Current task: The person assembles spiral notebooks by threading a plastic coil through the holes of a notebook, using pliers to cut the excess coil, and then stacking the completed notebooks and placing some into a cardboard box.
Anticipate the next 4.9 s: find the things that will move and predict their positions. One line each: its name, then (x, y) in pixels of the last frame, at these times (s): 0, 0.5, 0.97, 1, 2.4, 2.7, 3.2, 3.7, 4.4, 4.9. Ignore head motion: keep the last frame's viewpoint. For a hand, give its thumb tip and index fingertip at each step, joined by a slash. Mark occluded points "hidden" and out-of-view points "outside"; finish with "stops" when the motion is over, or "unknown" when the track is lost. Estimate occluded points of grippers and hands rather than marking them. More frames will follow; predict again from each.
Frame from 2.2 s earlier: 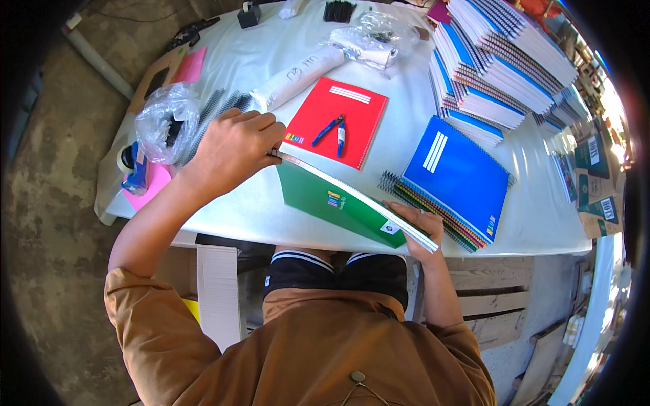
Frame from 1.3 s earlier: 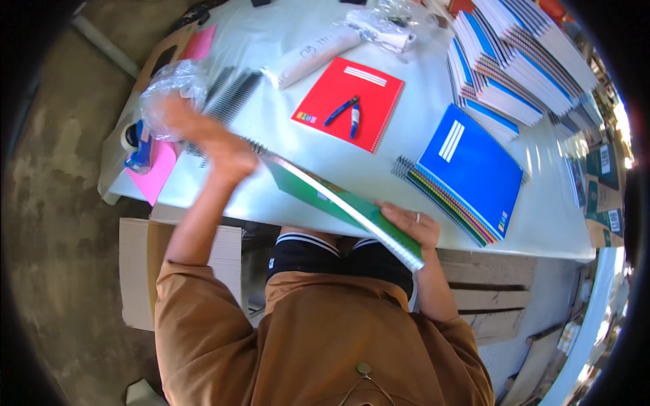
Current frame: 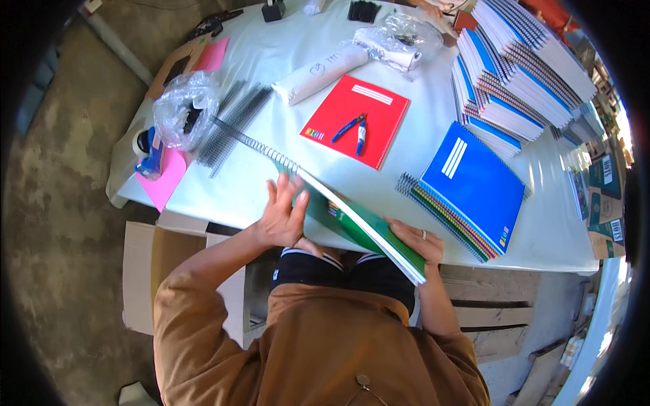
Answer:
green notebook: (347, 218) (352, 227) (366, 222) (363, 217) (363, 216) (323, 181) (347, 201) (321, 174) (445, 241) (479, 190)
black spiral coil: (262, 148) (290, 173) (317, 181) (241, 147) (304, 157) (316, 162) (362, 232) (326, 162) (446, 206) (500, 161)
left hand: (306, 226)/(281, 186) (327, 223)/(317, 154) (330, 197)/(317, 164) (330, 180)/(316, 161) (362, 262)/(352, 193) (352, 273)/(367, 208) (391, 269)/(387, 248) (404, 222)/(412, 198) (425, 196)/(443, 163) (435, 193)/(438, 176)
right hand: (391, 241)/(392, 223) (383, 249)/(381, 229) (394, 237)/(391, 219) (393, 235)/(390, 217) (381, 241)/(387, 216) (377, 236)/(384, 210) (367, 239)/(363, 211) (370, 215)/(377, 205) (470, 241)/(491, 212) (490, 252)/(492, 239)

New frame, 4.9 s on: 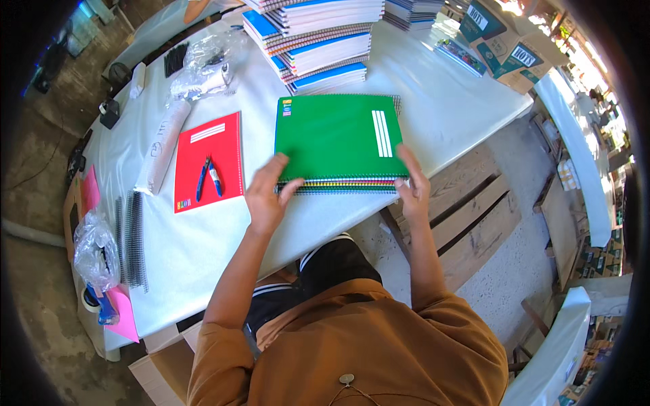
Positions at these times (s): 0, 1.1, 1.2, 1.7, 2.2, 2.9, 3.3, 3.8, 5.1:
red notebook: (209, 160) (217, 182) (213, 201) (216, 220) (211, 227) (226, 210) (235, 221) (223, 232) (239, 209)
blue-handled pliers: (208, 174) (209, 202) (206, 222) (201, 233) (201, 241) (147, 235) stops
black spiral coil: hidden hidden hidden hidden hidden hidden hidden (136, 234) (137, 221)
left hand: (296, 176)/(287, 160) (270, 250)/(237, 207) (274, 274)/(237, 230) (244, 290)/(233, 261) (234, 289)/(229, 267) (200, 254)/(193, 242) (211, 252)/(208, 240) (144, 267)/(138, 267) (134, 230)/(151, 233)
right hand: (394, 178)/(386, 166) (325, 206)/(323, 176) (284, 212)/(269, 187) (224, 177)/(242, 144) (220, 199)/(243, 157) (252, 211)/(251, 197) (266, 222)/(263, 203) (260, 214)/(248, 201) (271, 189)/(265, 174)

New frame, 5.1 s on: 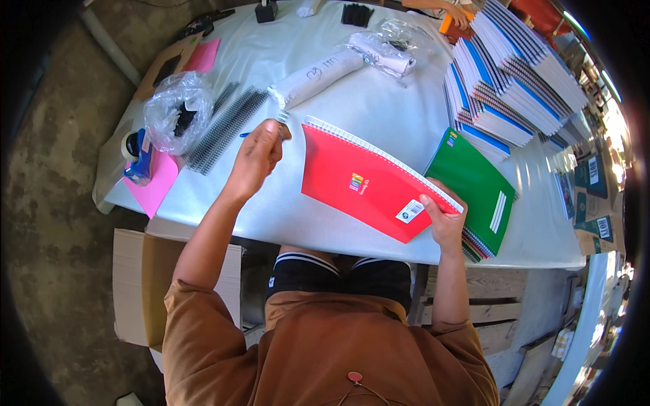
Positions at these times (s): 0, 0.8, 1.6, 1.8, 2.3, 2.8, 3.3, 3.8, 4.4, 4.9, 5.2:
red notebook: (368, 186) (368, 193) (367, 200) (366, 200) (366, 204) (365, 201) (366, 204) (360, 207) (359, 215) stops
black spiral coil: (281, 120) (291, 140) (226, 203) (232, 202) (229, 217) (225, 213) (264, 150) (206, 203) (268, 181) (271, 178) (251, 176)
left hand: (273, 125)/(283, 141) (287, 135)/(277, 155) (286, 141)/(277, 171) (286, 134)/(279, 158) (281, 150)/(274, 167) (284, 138)/(277, 161) (280, 158)/(280, 140) (272, 150)/(283, 161) (269, 182)/(277, 181) (268, 182)/(274, 176) (272, 188)/(277, 176)
right hand: (421, 197)/(424, 182) (423, 209)/(422, 196) (420, 222)/(420, 209) (419, 230)/(419, 217) (423, 222)/(425, 207) (416, 230)/(417, 216) (420, 222)/(421, 210) (416, 226)/(412, 214) (419, 232)/(413, 221) (420, 235)/(415, 220) (418, 227)/(411, 208)

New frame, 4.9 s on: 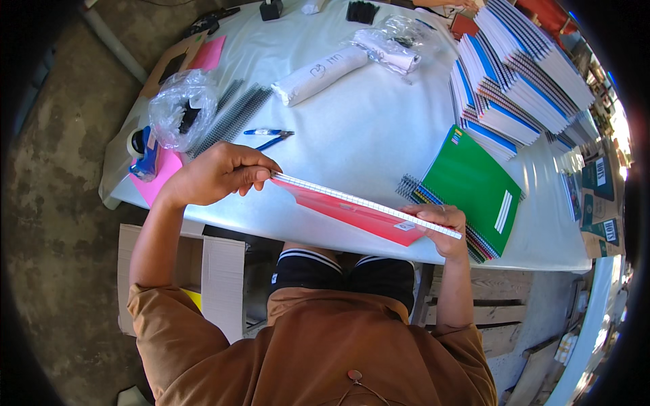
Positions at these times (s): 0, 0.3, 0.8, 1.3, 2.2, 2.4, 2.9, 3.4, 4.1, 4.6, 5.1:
red notebook: (361, 210) (362, 210) (357, 200) (353, 202) (351, 209) stops
black spiral coil: (270, 175) (250, 172) (259, 150) (256, 151) (266, 159) (270, 160) (271, 163) (272, 166) (261, 162) (264, 165) (270, 163)
left hand: (267, 179)/(273, 173) (270, 184)/(276, 172) (274, 160)/(275, 148) (266, 154)/(272, 137) (277, 157)/(276, 139) (264, 165)/(269, 147) (272, 167)/(273, 156) (285, 171)/(285, 152) (274, 171)/(273, 153) (278, 160)/(274, 148) (260, 176)/(265, 160)
right hand: (421, 233)/(415, 218) (419, 225)/(412, 206) (402, 224)/(402, 212) (404, 228)/(398, 206) (399, 234)/(394, 213) (407, 245)/(396, 214) (395, 240)/(393, 216) (390, 235)/(386, 229) (401, 240)/(392, 216) (405, 250)/(394, 216) (403, 232)/(397, 214)

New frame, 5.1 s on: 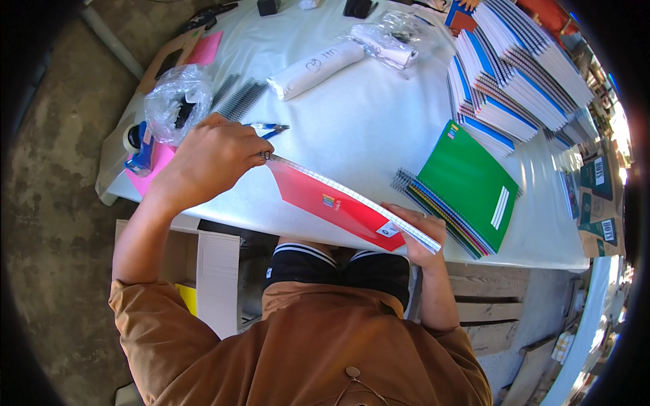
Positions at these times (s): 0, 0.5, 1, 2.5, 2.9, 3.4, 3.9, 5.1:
red notebook: (343, 205) (337, 208) (334, 220) (348, 211) (343, 215) (338, 219) (340, 218) (347, 206)
black spiral coil: (264, 155) (218, 142) (248, 170) (207, 158) (283, 163) (249, 163) (258, 154) (305, 162)
left hand: (254, 169)/(258, 152) (297, 194)/(272, 142) (261, 188)/(189, 153) (285, 145)/(281, 152) (268, 126)/(262, 120) (303, 250)/(287, 196) (294, 214)/(233, 162) (350, 221)/(345, 193)
right hand: (398, 226)/(392, 208) (385, 234)/(383, 213) (381, 242)/(380, 226) (398, 226)/(394, 209) (388, 238)/(384, 217) (386, 242)/(383, 222) (380, 244)/(381, 219) (364, 245)/(372, 214)

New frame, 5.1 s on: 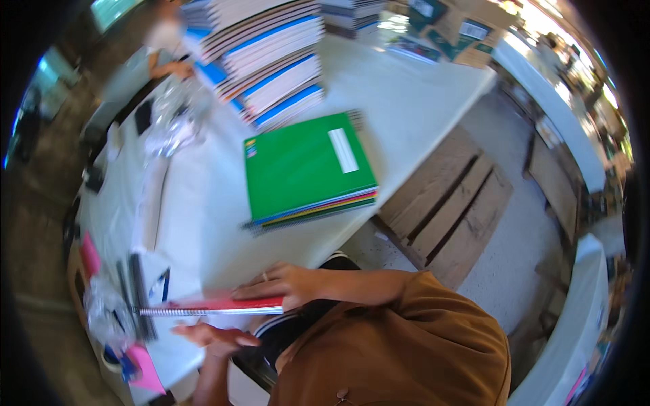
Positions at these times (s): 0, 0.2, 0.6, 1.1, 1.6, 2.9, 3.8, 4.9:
red notebook: (218, 306) (229, 313) (230, 297) (204, 305) (252, 305) (285, 145) (306, 165) (295, 183)
black spiral coil: (168, 312) (189, 315) (183, 299) (186, 289) hidden (312, 182) (315, 205) (305, 222)
stack of multicolored spiral notebooks: (315, 210) (315, 210) (315, 210) (315, 210) (315, 210) (315, 210) (316, 211) (308, 229)
left hand: (240, 303)/(219, 291) (221, 315)/(207, 308) (177, 277)/(160, 275) (288, 334)/(227, 300) (306, 331)/(268, 300) (290, 184)/(290, 166) (258, 197)/(254, 202) (234, 208)/(251, 227)
right hand: (261, 311)/(236, 293) (263, 311)/(233, 300) (257, 291)/(231, 284) (252, 299)/(226, 288) (245, 312)/(218, 297) (402, 158)/(389, 147) (378, 172)/(389, 175) (375, 198)/(373, 186)

